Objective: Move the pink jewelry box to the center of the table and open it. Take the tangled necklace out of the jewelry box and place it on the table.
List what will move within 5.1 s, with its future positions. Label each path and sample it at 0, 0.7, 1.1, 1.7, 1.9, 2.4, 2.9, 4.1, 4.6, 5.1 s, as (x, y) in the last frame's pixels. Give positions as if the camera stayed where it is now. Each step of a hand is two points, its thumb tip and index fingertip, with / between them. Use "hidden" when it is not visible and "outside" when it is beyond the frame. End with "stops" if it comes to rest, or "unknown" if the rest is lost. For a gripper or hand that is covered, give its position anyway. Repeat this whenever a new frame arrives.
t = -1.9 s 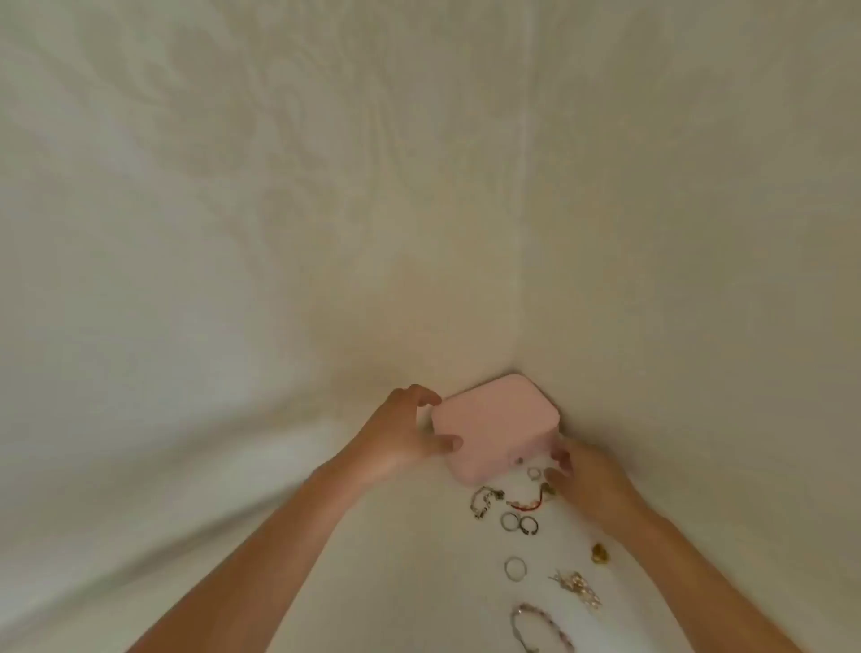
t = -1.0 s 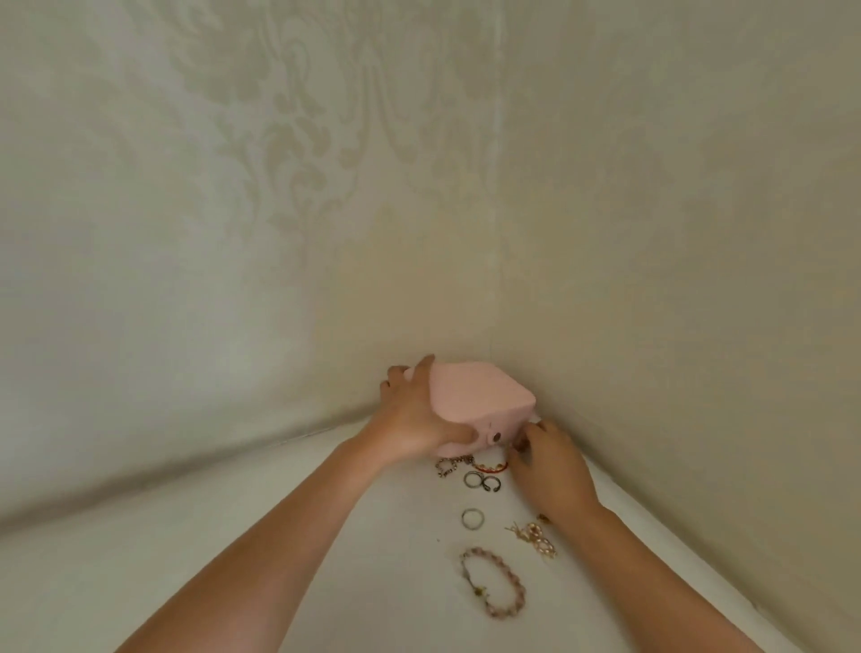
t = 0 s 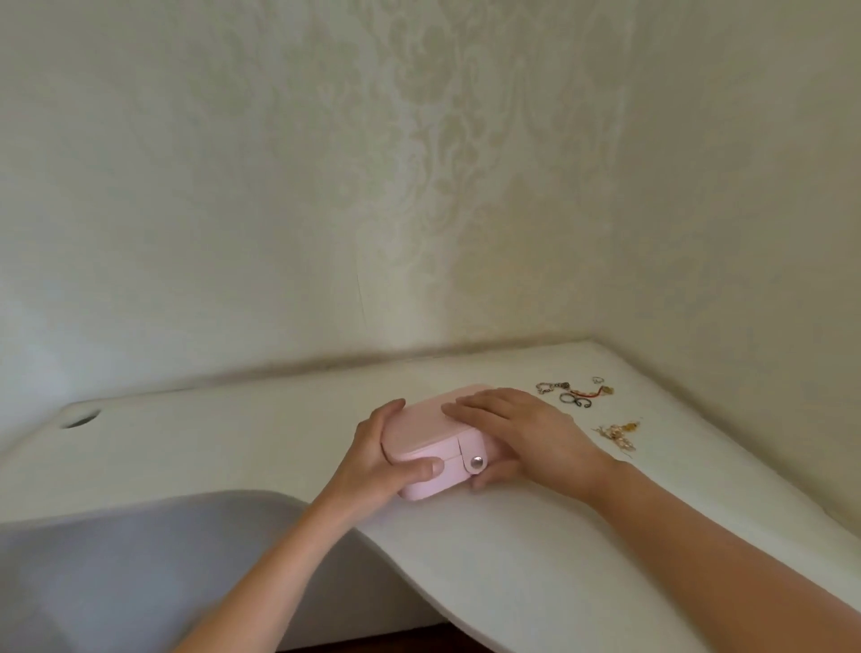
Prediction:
pink jewelry box: (447, 442) (442, 441) (449, 438) (452, 440) (457, 441) (453, 439) (439, 449) (460, 446) (435, 424) (408, 409)
tangled bunch of necklaces: hidden hidden hidden hidden hidden hidden hidden (551, 334) (532, 375) (500, 409)
left hand: (440, 470)/(409, 398) (426, 457)/(410, 397) (391, 352)/(409, 382) (388, 378)/(411, 404) (392, 375)/(406, 409) (393, 382)/(396, 416) (376, 379)/(387, 407) (380, 378)/(385, 398) (371, 364)/(359, 373) (376, 381)/(381, 357)
right hand: (465, 475)/(449, 403) (455, 443)/(449, 379) (514, 371)/(516, 347) (501, 393)/(499, 383) (471, 400)/(467, 376) (433, 388)/(452, 387) (417, 413)/(430, 380) (589, 293)/(581, 285) (564, 335)/(553, 327) (511, 362)/(520, 363)

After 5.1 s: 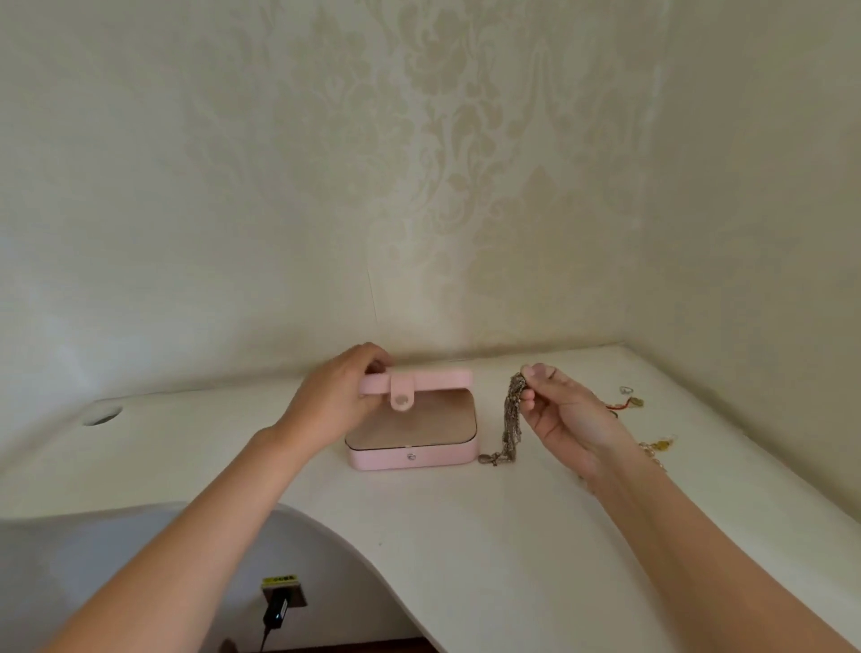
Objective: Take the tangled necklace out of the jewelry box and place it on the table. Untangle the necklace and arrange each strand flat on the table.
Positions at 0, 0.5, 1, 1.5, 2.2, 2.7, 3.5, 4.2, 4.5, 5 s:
pink jewelry box: (413, 420) (418, 424) (419, 370) (408, 370) stops
tangled bunch of necklaces: (511, 424) (507, 431) (513, 435) (508, 430) (511, 432) (531, 442) (497, 437) (505, 445) (500, 438) (506, 436)
left hand: (381, 389)/(387, 363) (408, 461)/(413, 382) (410, 399)/(401, 349) (520, 415)/(517, 403) (524, 422)/(518, 427) (457, 371)/(472, 388) (408, 367)/(424, 376) (472, 403)/(485, 407) (495, 405)/(502, 407) (472, 376)/(475, 388)
right hand: (524, 373)/(534, 374) (515, 382)/(529, 381) (519, 384)/(533, 384) (510, 376)/(524, 376) (512, 377)/(518, 371) (512, 385)/(512, 387) (492, 413)/(491, 433) (498, 395)/(485, 405) (509, 385)/(498, 396) (504, 402)/(510, 403)

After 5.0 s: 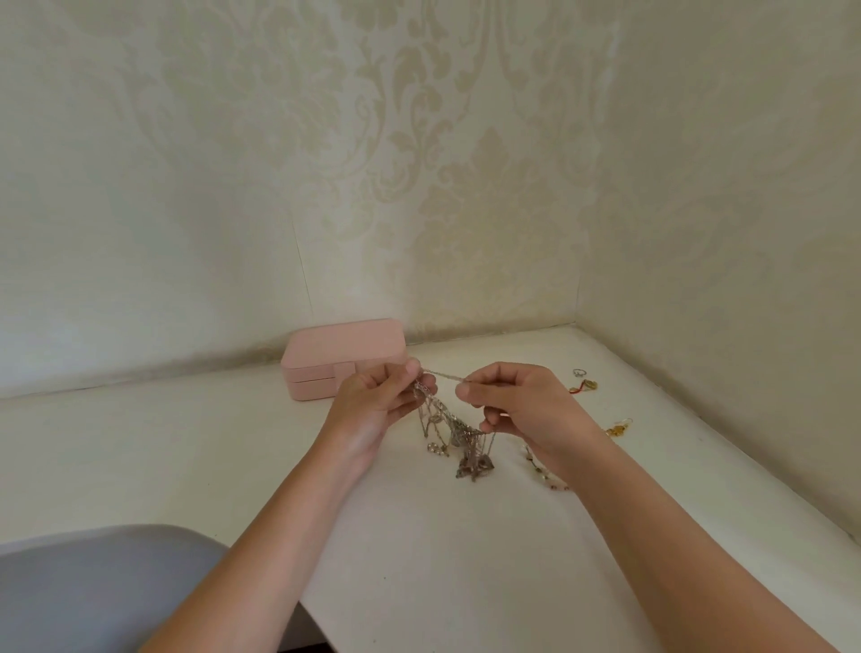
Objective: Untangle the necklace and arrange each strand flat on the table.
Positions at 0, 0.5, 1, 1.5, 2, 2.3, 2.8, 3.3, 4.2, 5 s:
tangled bunch of necklaces: (457, 431) (424, 433) (435, 384) (424, 406) (419, 433) (418, 440) (427, 446) (423, 439) (418, 427) (435, 384)
left hand: (418, 363)/(422, 377) (422, 358)/(411, 385) (400, 370)/(399, 368) (390, 390)/(406, 391) (385, 420)/(413, 419) (408, 418)/(426, 429) (420, 385)/(442, 392) (422, 377)/(444, 387) (394, 352)/(424, 374) (353, 335)/(403, 349)
right hand: (455, 392)/(461, 392) (505, 340)/(475, 386) (533, 324)/(472, 374) (509, 330)/(451, 361) (504, 356)/(504, 365) (507, 365)/(493, 363) (432, 423)/(446, 417) (412, 441)/(426, 435) (422, 432)/(427, 450) (476, 376)/(464, 370)

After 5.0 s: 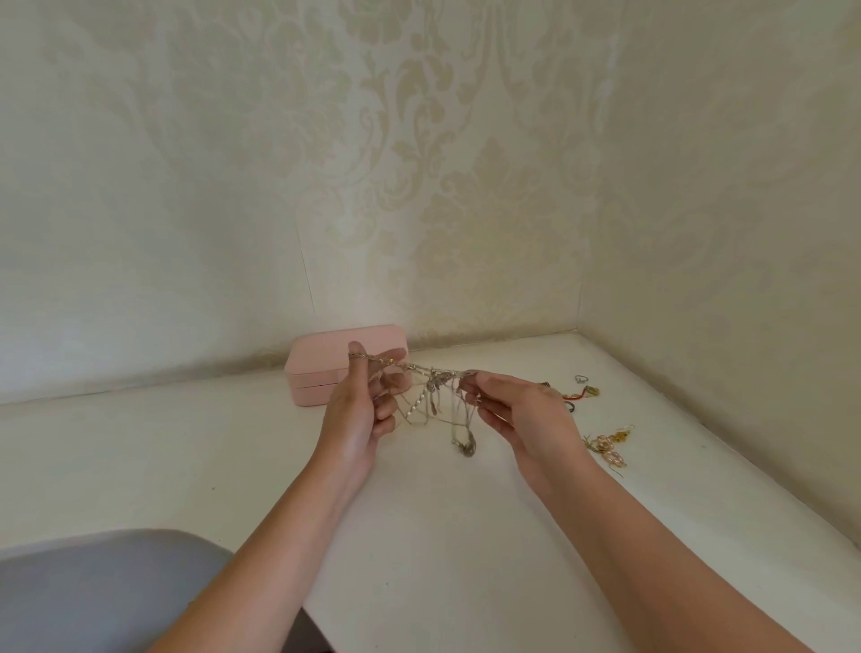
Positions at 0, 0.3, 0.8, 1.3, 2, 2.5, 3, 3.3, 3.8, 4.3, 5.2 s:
tangled bunch of necklaces: (437, 389) (439, 385) (435, 415) (445, 410) (452, 396) (389, 439) (362, 440) (369, 459) (405, 510) (410, 507) (407, 483)
left hand: (356, 341)/(406, 355) (362, 341)/(408, 362) (377, 344)/(419, 375) (386, 348)/(425, 378) (384, 351)/(397, 367) (347, 349)/(372, 359) (291, 372)/(320, 375) (299, 393)/(311, 417) (343, 452)/(330, 426) (391, 462)/(366, 420) (421, 479)/(380, 422)
right hand: (478, 381)/(466, 376) (485, 374)/(472, 373) (448, 401)/(437, 399) (457, 398)/(444, 394) (500, 362)/(486, 368) (468, 398)/(456, 398) (396, 495)/(379, 452) (435, 560)/(400, 499) (465, 587)/(433, 557) (491, 604)/(421, 572) (478, 490)/(422, 487)

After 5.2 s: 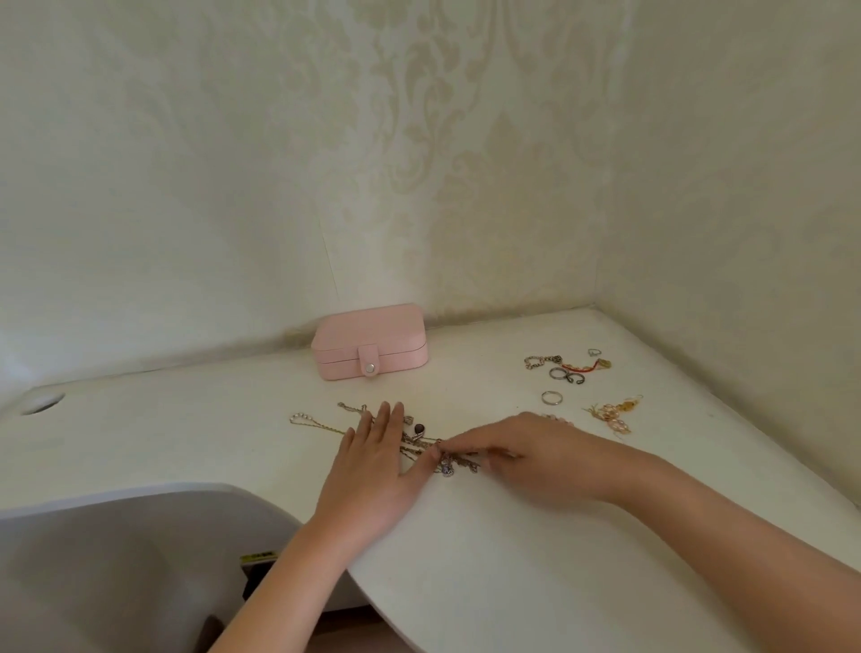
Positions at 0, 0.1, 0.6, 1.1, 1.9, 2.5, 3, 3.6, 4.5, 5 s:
tangled bunch of necklaces: (421, 446) (424, 446) (440, 448) (436, 440) (447, 444) (478, 436) (476, 429) (477, 429) (477, 426) (468, 434)
left hand: (434, 443)/(398, 393) (444, 452)/(405, 396) (453, 481)/(411, 402) (455, 473)/(399, 402) (462, 525)/(425, 427) (495, 402)/(496, 396) (478, 378)/(481, 398) (465, 367)/(473, 392) (464, 381)/(467, 384) (462, 375)/(469, 384)
right hand: (485, 451)/(433, 448) (490, 457)/(442, 436) (499, 464)/(480, 424) (449, 444)/(464, 436) (504, 407)/(484, 402) (496, 392)/(500, 376) (509, 396)/(499, 400) (500, 373)/(491, 373) (505, 380)/(497, 383) (482, 396)/(486, 395)

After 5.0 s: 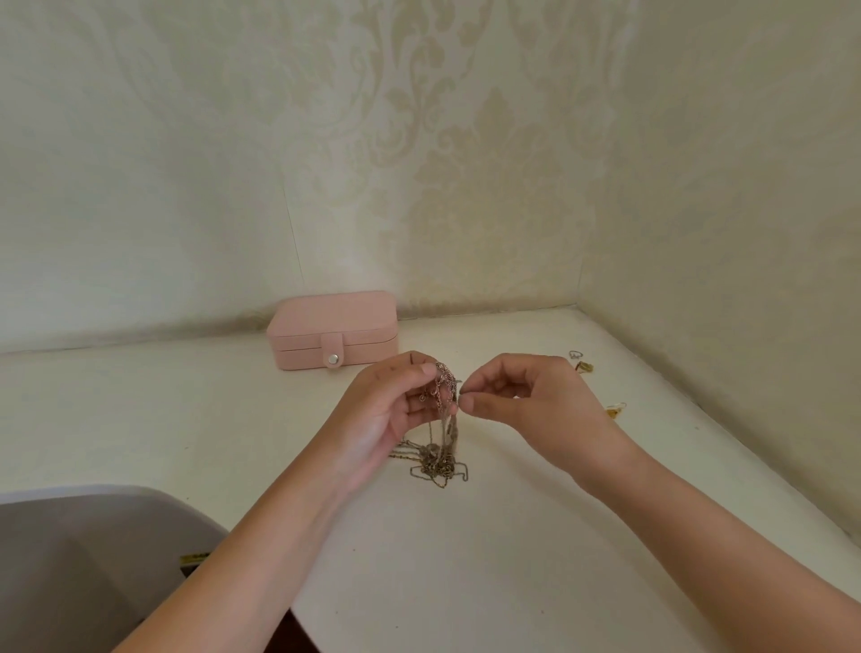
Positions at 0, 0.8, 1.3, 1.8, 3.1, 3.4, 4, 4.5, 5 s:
tangled bunch of necklaces: (439, 442) (439, 450) (439, 452) (453, 437) (459, 446) (461, 448) (470, 441) stops
left hand: (436, 374)/(444, 384) (447, 388)/(455, 406) (441, 381)/(443, 404) (420, 354)/(409, 378) (461, 405)/(435, 388) (474, 408)/(434, 394) (488, 428)/(467, 397) (477, 404)/(471, 394) (452, 373)/(450, 373)
right hand: (457, 398)/(462, 398) (456, 404)/(453, 418) (443, 424)/(440, 437) (480, 373)/(468, 394) (465, 389)/(462, 391) (475, 400)/(475, 406) (493, 366)/(487, 376) (472, 381)/(468, 387) (479, 400)/(473, 397)

